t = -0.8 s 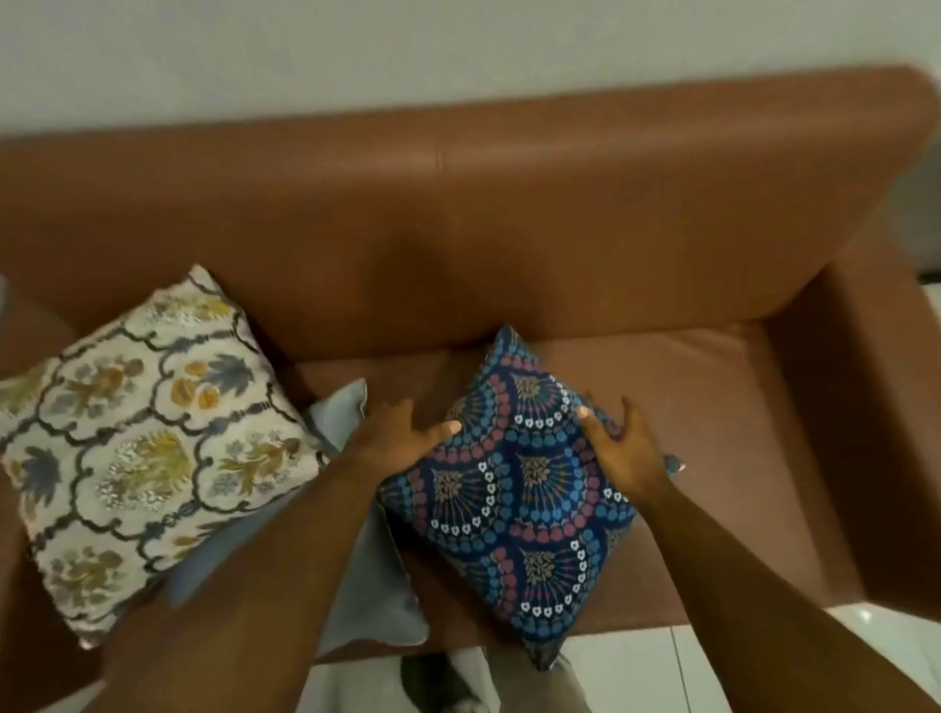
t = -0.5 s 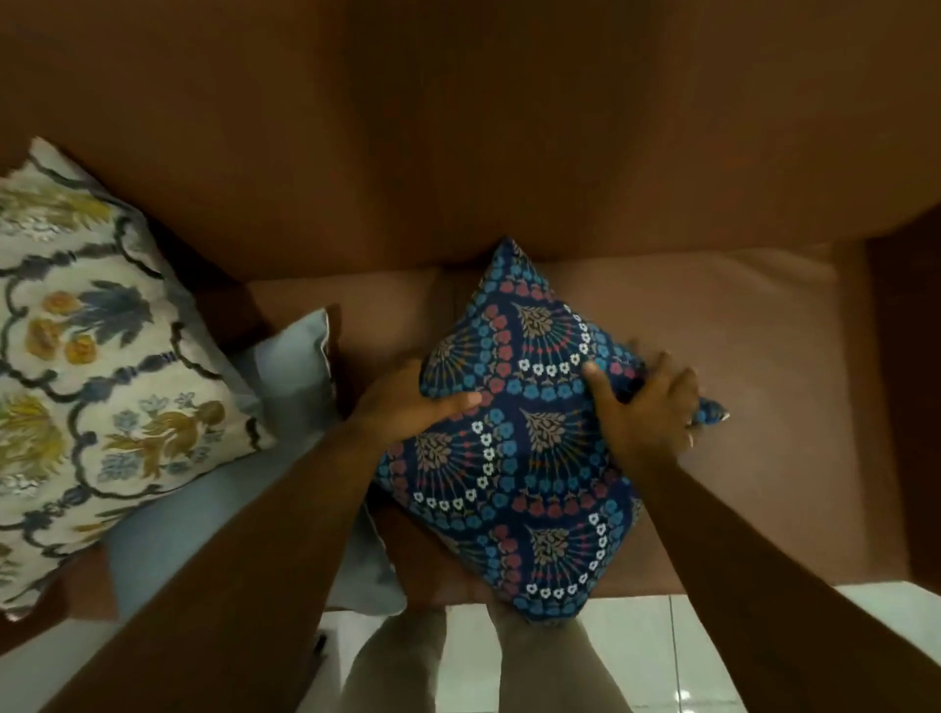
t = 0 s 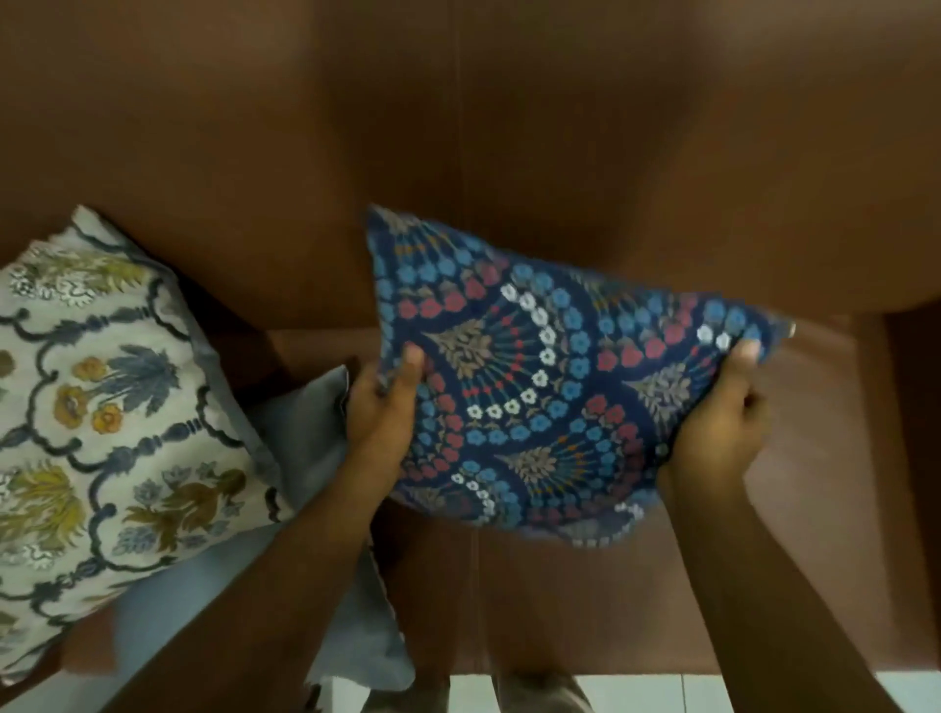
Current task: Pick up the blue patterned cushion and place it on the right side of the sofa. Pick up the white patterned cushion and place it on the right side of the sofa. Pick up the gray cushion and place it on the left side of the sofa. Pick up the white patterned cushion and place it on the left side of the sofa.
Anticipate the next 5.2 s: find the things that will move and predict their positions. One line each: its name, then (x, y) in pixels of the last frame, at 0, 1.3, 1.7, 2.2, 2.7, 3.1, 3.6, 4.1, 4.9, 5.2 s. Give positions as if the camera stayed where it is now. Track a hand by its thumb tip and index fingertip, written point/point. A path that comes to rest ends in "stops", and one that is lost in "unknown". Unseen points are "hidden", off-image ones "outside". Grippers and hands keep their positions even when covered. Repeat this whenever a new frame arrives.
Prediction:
blue patterned cushion: (547, 390) (493, 312) stops
white floral cushion with gray back: (103, 434) (142, 414) (151, 420) (936, 292) (842, 309) (864, 298) (818, 333) stops
white floral cushion with gray back: (272, 544) (272, 544) (272, 544) (272, 544) (272, 544) (272, 544) (272, 544) (270, 536) (86, 332) (42, 306)
left hand: (420, 345)/(420, 350) outside outside unknown
right hand: (746, 346)/(705, 367) (59, 409)/(190, 338) (76, 414)/(108, 401) unknown

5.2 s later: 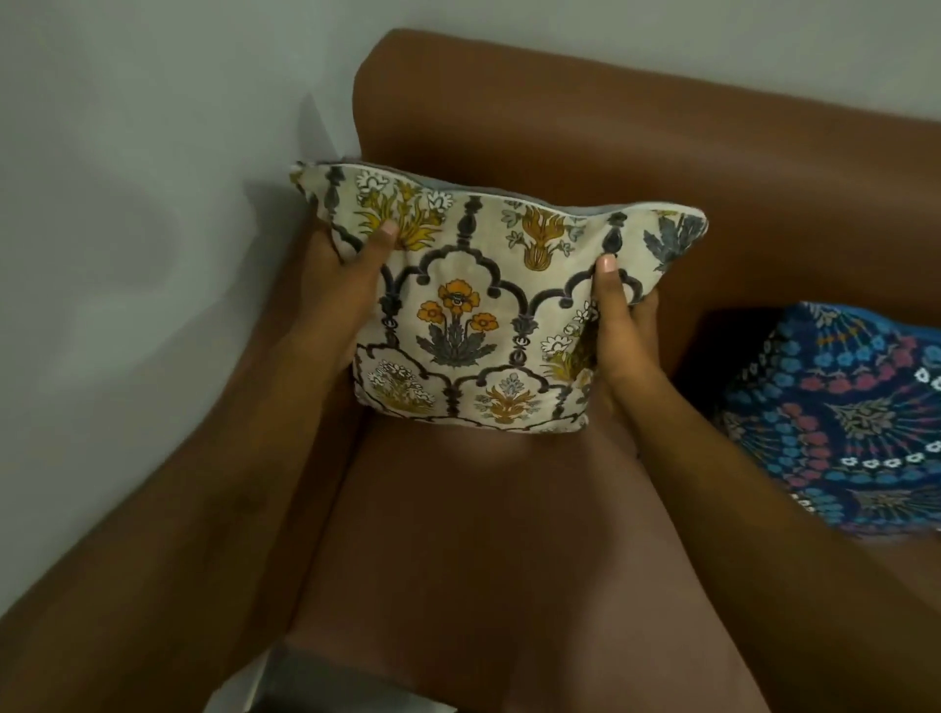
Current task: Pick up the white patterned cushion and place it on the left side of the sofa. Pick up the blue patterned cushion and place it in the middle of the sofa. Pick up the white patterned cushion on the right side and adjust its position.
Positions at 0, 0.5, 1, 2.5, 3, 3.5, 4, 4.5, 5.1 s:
blue patterned cushion: (853, 415) (853, 415) (853, 415) (853, 415) (873, 421) (821, 377) (847, 387) (804, 383) (804, 383)
white floral cushion with gray back: (482, 306) (477, 325) (477, 311) (412, 313) (412, 313) (412, 313) (412, 313) (412, 313) hidden
left hand: (404, 220)/(380, 213) (392, 275)/(373, 272) (482, 353)/(425, 244) (705, 549)/(659, 426) (879, 435)/(840, 318) (763, 433)/(680, 383) (849, 438)/(729, 317) outside outside
right hand: (603, 262)/(629, 265) (621, 277)/(668, 274) (516, 403)/(558, 357) (860, 472)/(813, 481) outside outside outside outside outside

